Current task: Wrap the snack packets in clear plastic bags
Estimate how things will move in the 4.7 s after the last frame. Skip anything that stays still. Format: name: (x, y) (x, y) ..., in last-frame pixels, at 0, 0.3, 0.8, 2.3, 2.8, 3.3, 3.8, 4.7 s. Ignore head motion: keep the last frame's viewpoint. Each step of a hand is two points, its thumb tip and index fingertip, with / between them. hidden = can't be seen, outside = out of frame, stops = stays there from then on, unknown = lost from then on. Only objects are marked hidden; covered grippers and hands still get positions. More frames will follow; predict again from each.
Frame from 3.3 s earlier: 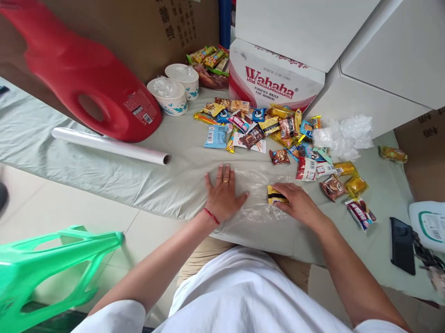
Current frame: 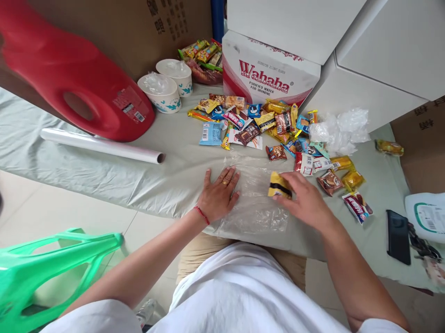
yellow snack packet with black stripe: (280, 186) (251, 192) (252, 192) (252, 192) (255, 189) (252, 193) (250, 192) (255, 197)
clear plastic bag: (256, 199) (252, 203) (255, 199) (248, 186) (251, 185) (240, 184) (241, 190) (254, 198)
left hand: (239, 192)/(242, 173) (237, 190)/(241, 172) (237, 199)/(236, 171) (189, 173)/(185, 167) (254, 199)/(261, 195) (243, 196)/(254, 198) (227, 181)/(229, 181) (247, 190)/(252, 198)
right hand: (274, 195)/(275, 177) (250, 197)/(250, 179) (261, 128)/(260, 113) (278, 175)/(277, 166) (264, 168)/(266, 165) (267, 203)/(263, 208) (264, 203)/(256, 209) (264, 218)/(261, 217)

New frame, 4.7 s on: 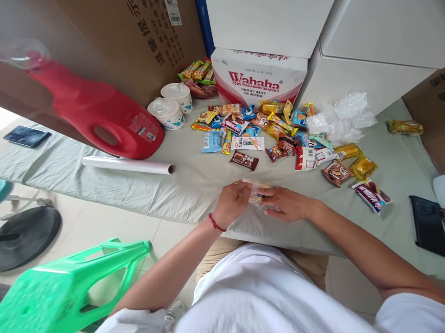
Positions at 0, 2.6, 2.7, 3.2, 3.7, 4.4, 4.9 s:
yellow snack packet with black stripe: (257, 194) (392, 112) stops
clear plastic bag: (256, 195) (392, 112) stops
clear plastic bag: (317, 124) (317, 124) (313, 120) (268, 165) (269, 174) (279, 165) (276, 179)
right hand: (267, 213)/(266, 214) (333, 131)/(329, 128) (321, 130)/(315, 127) (269, 169)/(273, 175) (272, 174)/(274, 179) (294, 170)/(296, 171) (288, 167)/(289, 168)

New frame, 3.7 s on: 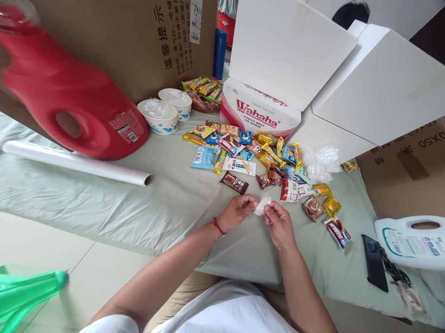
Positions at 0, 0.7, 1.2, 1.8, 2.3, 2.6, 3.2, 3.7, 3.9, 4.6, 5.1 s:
clear plastic bag: (263, 205) (273, 198) (269, 212) (261, 205) (259, 202) (261, 200) (270, 212) (276, 218) (290, 224) (281, 222) (278, 228)
left hand: (260, 202)/(255, 208) (259, 201)/(251, 207) (250, 193)/(250, 197) (260, 208)/(255, 208) (254, 200)/(248, 202) (247, 193)/(241, 195) (256, 210)/(255, 213) (257, 210)/(259, 219) (258, 215)/(254, 216) (280, 226)/(273, 228) (267, 204)/(264, 205)
right hand: (265, 206)/(265, 210) (286, 205)/(286, 205) (281, 201)/(280, 201) (274, 197)/(273, 199) (270, 203)/(270, 206) (287, 210)/(285, 212) (276, 201)/(276, 203) (298, 209)/(285, 217) (301, 210)/(288, 217) (289, 210)/(279, 218) (292, 215)/(280, 221)

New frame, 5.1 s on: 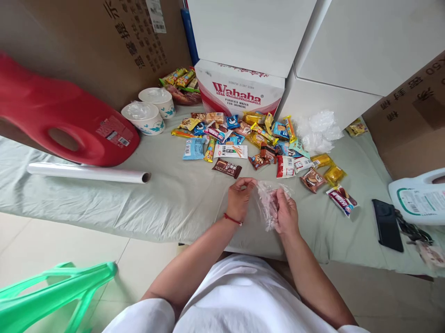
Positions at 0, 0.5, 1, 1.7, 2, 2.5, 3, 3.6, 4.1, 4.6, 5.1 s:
clear plastic bag: (268, 202) (261, 203) (265, 195) (247, 185) (251, 189) (244, 189) (230, 215) (251, 210) (243, 214) (239, 208) (243, 209)
left hand: (256, 181)/(254, 183) (227, 174)/(224, 180) (231, 186)/(232, 189) (230, 187)/(225, 193) (233, 193)/(230, 199) (217, 188)/(213, 192) (183, 209)/(182, 203) (232, 216)/(235, 218) (206, 184)/(207, 192) (196, 179)/(198, 187) (204, 188)/(201, 186)
right hand: (281, 187)/(273, 196) (297, 189)/(291, 196) (246, 190)/(243, 185) (244, 204)/(237, 204) (256, 209)/(254, 207) (258, 191)/(257, 195) (267, 202)/(269, 206) (268, 201)/(271, 205) (276, 217)/(276, 208) (272, 174)/(271, 176) (221, 191)/(217, 179)

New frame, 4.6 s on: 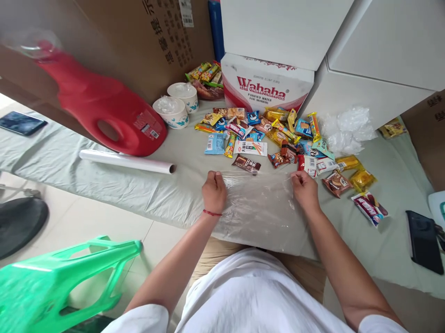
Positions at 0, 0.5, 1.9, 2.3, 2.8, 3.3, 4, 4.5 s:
clear plastic bag: (257, 205) (261, 207) (260, 214) (260, 212) (260, 211) (256, 217) (262, 210) (253, 202)
brown chocolate snack packet: (246, 165) (246, 165) (246, 163) (249, 149) (262, 153) (249, 207) hidden hidden
white snack packet: (250, 148) (250, 148) (250, 148) (250, 145) (258, 149) (250, 194) (253, 198) (252, 199)
left hand: (217, 173)/(219, 181) (225, 183)/(222, 180) (243, 190)/(243, 175) (243, 189)/(243, 175) (240, 187)/(242, 175) (233, 190)/(240, 176) (234, 189)/(241, 175) (226, 185)/(233, 172)
right hand: (292, 174)/(291, 176) (240, 186)/(236, 175) (246, 166)/(251, 162) (248, 150)/(248, 141) (255, 159)/(257, 149) (254, 204)/(253, 185) (258, 209)/(254, 191) (251, 211)/(249, 189)

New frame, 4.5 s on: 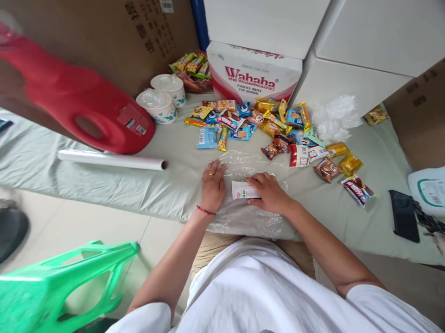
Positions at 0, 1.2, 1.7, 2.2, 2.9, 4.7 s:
clear plastic bag: (249, 192) (248, 180) (251, 182) (249, 193) (254, 190) (376, 115)
white snack packet: (248, 190) (251, 191) (254, 189) (251, 189) (254, 189) (376, 114)
left hand: (220, 179)/(227, 165) (175, 150)/(178, 145) (242, 194)/(251, 191) (216, 180)/(213, 177) (245, 189)/(238, 177) (221, 192)/(220, 190)
right hand: (247, 201)/(244, 180) (268, 164)/(266, 157) (252, 171)/(248, 173) (247, 211)/(235, 198) (273, 190)/(275, 184) (395, 98)/(385, 99)

